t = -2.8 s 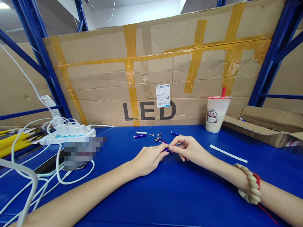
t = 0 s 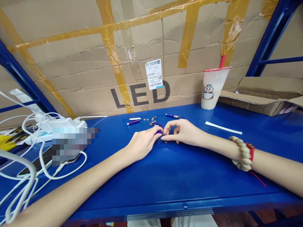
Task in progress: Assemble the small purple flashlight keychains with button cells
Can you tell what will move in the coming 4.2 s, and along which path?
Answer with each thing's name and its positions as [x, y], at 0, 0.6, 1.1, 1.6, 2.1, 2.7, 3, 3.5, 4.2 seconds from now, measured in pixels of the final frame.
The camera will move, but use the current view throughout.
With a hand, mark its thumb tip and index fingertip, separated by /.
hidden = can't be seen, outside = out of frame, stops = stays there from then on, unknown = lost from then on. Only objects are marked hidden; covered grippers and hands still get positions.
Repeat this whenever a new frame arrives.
small silver flashlight cap: hidden hidden [163, 132] [162, 126] [161, 129] [165, 138] [204, 178] hidden hidden
left hand: [160, 134]/[162, 134] [160, 133]/[162, 132] [160, 133]/[161, 131] [160, 132]/[160, 130] [161, 134]/[161, 130] [162, 140]/[165, 135] [175, 147]/[177, 146] [164, 134]/[166, 133] [166, 138]/[167, 135]
right hand: [162, 140]/[164, 136] [163, 139]/[165, 135] [163, 133]/[165, 134] [162, 125]/[162, 127] [162, 129]/[162, 129] [165, 138]/[167, 136] [166, 142]/[161, 142] [161, 136]/[165, 137] [168, 126]/[167, 125]

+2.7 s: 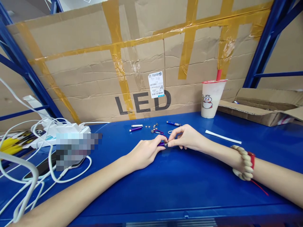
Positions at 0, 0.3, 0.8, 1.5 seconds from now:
small silver flashlight cap: [166, 145] [204, 187] hidden hidden
left hand: [164, 147]/[166, 142] [176, 155]/[178, 154] [165, 141]/[168, 141] [167, 145]/[169, 143]
right hand: [166, 145]/[169, 144] [167, 149]/[162, 149] [163, 144]/[166, 145] [169, 134]/[168, 133]

